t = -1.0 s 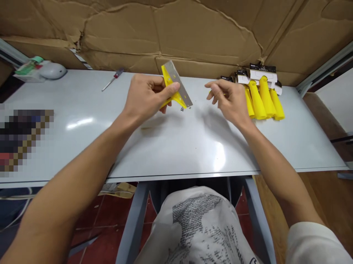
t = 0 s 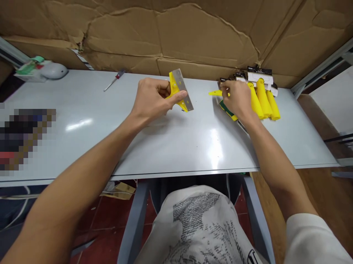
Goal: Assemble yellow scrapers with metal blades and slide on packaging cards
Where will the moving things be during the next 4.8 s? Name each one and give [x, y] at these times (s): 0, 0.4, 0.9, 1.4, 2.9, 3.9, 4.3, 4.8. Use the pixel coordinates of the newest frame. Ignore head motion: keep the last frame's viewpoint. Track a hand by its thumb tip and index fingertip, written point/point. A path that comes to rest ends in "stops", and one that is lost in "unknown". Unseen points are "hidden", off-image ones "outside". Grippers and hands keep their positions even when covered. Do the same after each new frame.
yellow scraper body with handle: [173, 95] [173, 97] [178, 100] [182, 104] [160, 100] [186, 116] stops
metal scraper blade: [183, 89] [182, 91] [187, 94] [190, 99] [177, 78] [204, 105] stops
yellow blade clamp plate: [218, 93] [206, 98] [218, 89] [203, 101] [173, 83] [200, 106] [202, 108] [198, 109]
left hand: [193, 91]/[177, 103] [188, 92]/[177, 104] [194, 98]/[182, 107] [195, 102]/[183, 111] [180, 80]/[170, 96] [202, 105]/[189, 119] [203, 106]/[191, 121] [202, 107]/[192, 120]
right hand: [218, 89]/[213, 91] [213, 98]/[208, 97] [208, 92]/[212, 75] [194, 104]/[199, 102] [187, 110]/[176, 109] [199, 95]/[197, 98] [195, 96]/[201, 104] [194, 97]/[200, 103]

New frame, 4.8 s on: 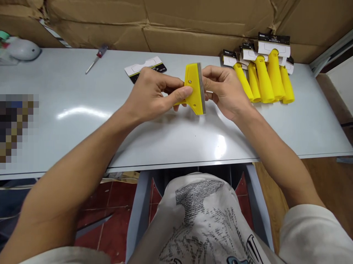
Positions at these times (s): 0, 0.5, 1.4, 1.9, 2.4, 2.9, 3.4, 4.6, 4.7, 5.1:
yellow scraper body with handle: [181, 102] [181, 104] [180, 98] [162, 87] [160, 87] [180, 101] [184, 91] [184, 97] [179, 97] [159, 96]
metal scraper blade: [201, 88] [203, 91] [199, 84] [183, 64] [178, 67] [196, 73] [197, 70] [201, 89] [202, 91] [204, 98]
yellow blade clamp plate: [194, 89] [195, 92] [191, 87] [176, 68] [172, 69] [192, 86] [191, 84] [194, 90] [195, 92] [199, 99]
green and yellow screwdriver: [235, 101] [235, 101] [235, 101] [235, 101] [235, 101] [235, 101] [235, 101] [235, 101] [235, 101] [231, 82]
small silver screw: hidden hidden hidden [194, 96] [193, 97] [192, 82] [189, 81] hidden hidden hidden
left hand: [200, 88]/[189, 105] [197, 92]/[189, 106] [201, 96]/[181, 74] [184, 73]/[170, 63] [183, 68]/[168, 64] [204, 86]/[188, 83] [205, 83]/[191, 84] [207, 91]/[191, 91] unknown
right hand: [188, 73]/[198, 84] [190, 76]/[202, 88] [190, 81]/[198, 88] [202, 95]/[196, 97] [197, 98]/[196, 100] [192, 76]/[188, 85] [190, 78]/[191, 83] [191, 72]/[206, 70] [204, 73]/[212, 73] [225, 92]/[224, 53]

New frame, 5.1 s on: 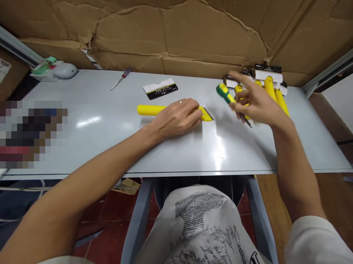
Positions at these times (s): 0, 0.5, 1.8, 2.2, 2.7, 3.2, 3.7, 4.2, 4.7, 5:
yellow scraper body with handle: [171, 111] [176, 114] stops
metal scraper blade: [208, 114] [211, 120] stops
yellow blade clamp plate: [205, 114] [208, 119] stops
green and yellow screwdriver: [232, 101] [235, 89] [230, 92] [227, 95] [230, 97] [227, 98] [228, 93] [233, 98] [226, 98] [232, 99]
left hand: [199, 115]/[197, 117] [205, 122]/[200, 122] [204, 123]/[201, 125] [204, 123]/[202, 126] [205, 122]/[203, 125] [203, 123]/[203, 126] [204, 121]/[200, 124] stops
right hand: [226, 109]/[226, 78] [223, 99]/[243, 55] [218, 105]/[235, 58] [238, 86]/[239, 61] [238, 88]/[247, 67] [245, 91]/[247, 66] [237, 92]/[239, 66] [242, 95]/[250, 73] [240, 105]/[241, 68] [234, 109]/[244, 70]

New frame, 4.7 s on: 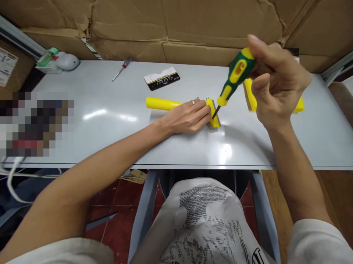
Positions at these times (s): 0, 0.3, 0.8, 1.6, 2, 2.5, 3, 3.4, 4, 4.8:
yellow scraper body with handle: [179, 106] [179, 106] [178, 105] [179, 107] [170, 109] [161, 68] [181, 107] [184, 110] [187, 111] [188, 101]
metal scraper blade: [216, 113] [217, 113] [216, 113] [216, 110] [208, 102] [177, 42] [206, 73] [209, 74] [213, 79] [211, 84]
yellow blade clamp plate: [212, 113] [213, 113] [212, 113] [213, 110] [204, 103] [171, 50] [198, 80] [200, 81] [205, 85] [203, 88]
green and yellow screwdriver: [232, 82] [239, 83] [235, 80] [238, 77] [241, 77] [222, 87] [224, 94] [224, 105] [227, 106] [230, 105]
small silver screw: hidden hidden hidden hidden hidden [166, 49] [189, 71] [191, 74] [197, 78] [197, 84]
left hand: [209, 113]/[204, 116] [209, 115]/[204, 116] [209, 115]/[204, 117] [209, 113]/[208, 114] [200, 106]/[202, 109] [176, 60]/[176, 65] [211, 81]/[203, 90] [219, 96]/[207, 92] [220, 103]/[209, 95] [218, 108]/[208, 97]
right hand: [249, 92]/[252, 45] [241, 98]/[256, 48] [238, 93]/[238, 43] [224, 100]/[253, 40] [226, 79]/[248, 35] [206, 98]/[207, 94] [206, 95]/[210, 94] [203, 100]/[212, 98] [206, 98]/[212, 102] [205, 115]/[209, 109]

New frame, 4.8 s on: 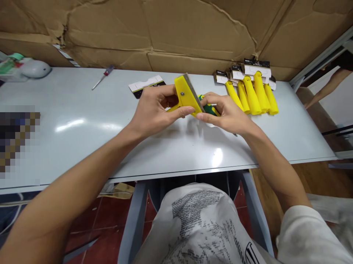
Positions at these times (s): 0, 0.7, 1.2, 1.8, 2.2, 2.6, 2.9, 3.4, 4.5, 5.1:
yellow scraper body with handle: [174, 109] [174, 107] [172, 117] [173, 118] [173, 118] [172, 119] [163, 115] [144, 97] [164, 122] [168, 115]
metal scraper blade: [195, 93] [194, 91] [194, 90] [192, 90] [193, 91] [193, 91] [185, 86] [152, 66] [184, 80] [186, 83]
yellow blade clamp plate: [188, 97] [188, 95] [187, 95] [186, 96] [188, 96] [187, 96] [179, 90] [149, 71] [180, 88] [181, 90]
green and yellow screwdriver: [215, 111] [213, 111] [213, 123] [213, 124] [213, 124] [212, 124] [214, 118] [194, 95] [210, 99] [212, 98]
small silver screw: [183, 94] [182, 91] [182, 91] [181, 92] [183, 93] [181, 92] [173, 86] [141, 66] [175, 87] [178, 89]
small silver screw: hidden hidden hidden hidden hidden hidden hidden [183, 105] [188, 103] [191, 106]
left hand: [203, 115]/[194, 105] [200, 110]/[193, 104] [199, 110]/[193, 102] [202, 108]/[193, 105] [201, 109]/[199, 99] [201, 106]/[198, 99] [193, 104]/[186, 98] [169, 81]/[158, 80] [198, 99]/[188, 102] [202, 104]/[192, 105]
right hand: [192, 121]/[196, 115] [188, 117]/[193, 111] [187, 117]/[193, 114] [188, 113]/[194, 114] [191, 117]/[192, 114] [188, 114]/[194, 116] [194, 101]/[195, 104] [188, 105]/[186, 105] [180, 99]/[195, 101] [180, 104]/[198, 104]

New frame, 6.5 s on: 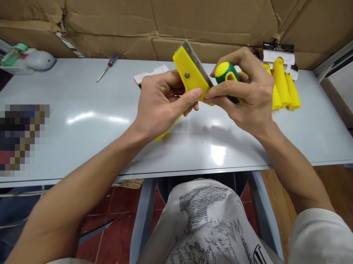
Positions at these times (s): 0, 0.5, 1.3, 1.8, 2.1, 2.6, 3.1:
yellow scraper body with handle: [179, 114] [177, 114] [177, 117] [181, 105] [183, 107] [183, 102] [179, 104]
metal scraper blade: [200, 64] [195, 58] [201, 67] [204, 74] [207, 85] [203, 76] [200, 75]
yellow blade clamp plate: [193, 76] [188, 70] [193, 78] [196, 82] [199, 91] [196, 85] [193, 82]
green and yellow screwdriver: [232, 85] [234, 84] [229, 90] [232, 92] [230, 99] [232, 97] [227, 100]
small silver screw: [187, 75] [183, 71] [188, 76] [190, 80] [194, 89] [190, 83] [187, 78]
small silver screw: hidden [204, 94] hidden hidden hidden [205, 102] [198, 104]
left hand: [215, 95]/[206, 94] [214, 88]/[204, 91] [210, 108]/[204, 97] [212, 114]/[201, 98] [211, 117]/[198, 98] [210, 114]/[198, 97] [205, 111]/[193, 94]
right hand: [208, 90]/[203, 100] [202, 92]/[205, 93] [206, 96]/[206, 99] [201, 100]/[211, 87] [202, 113]/[216, 78] [206, 104]/[211, 85] [198, 107]/[205, 93]

